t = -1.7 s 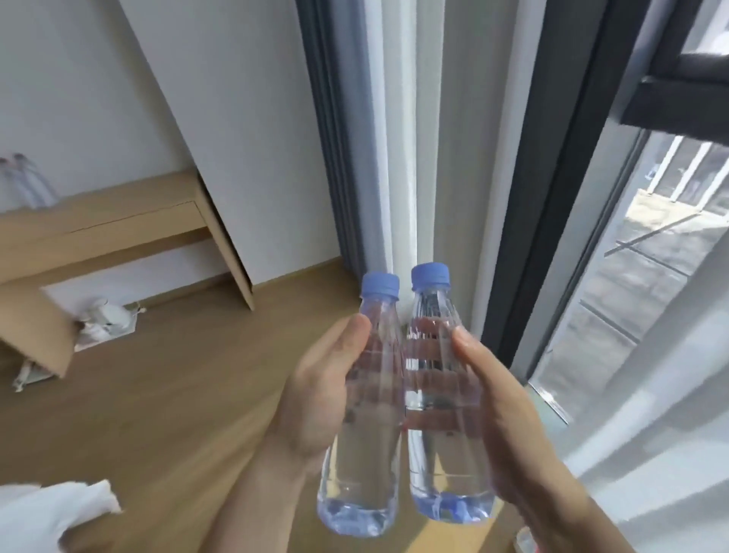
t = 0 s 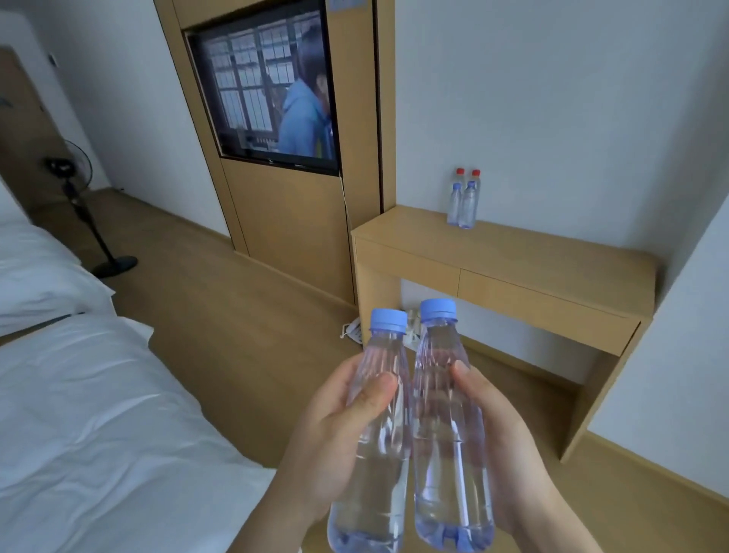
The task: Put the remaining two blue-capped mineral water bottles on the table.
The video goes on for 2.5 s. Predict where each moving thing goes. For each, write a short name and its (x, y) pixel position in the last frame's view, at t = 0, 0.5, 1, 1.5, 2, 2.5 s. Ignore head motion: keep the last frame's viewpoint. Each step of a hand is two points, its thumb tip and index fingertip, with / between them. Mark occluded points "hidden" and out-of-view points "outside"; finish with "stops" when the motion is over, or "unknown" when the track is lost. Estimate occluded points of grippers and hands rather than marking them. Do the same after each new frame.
blue-capped water bottle: (376, 439) (329, 249) (359, 205) (411, 186) (425, 176) (440, 193)
blue-capped water bottle: (449, 431) (405, 277) (389, 220) (433, 185) (441, 178) (449, 194)
left hand: (394, 380)/(413, 359) (340, 224)/(353, 216) (366, 190)/(377, 189) (416, 170)/(422, 171) (433, 168)/(435, 168) (444, 195)/(446, 189)

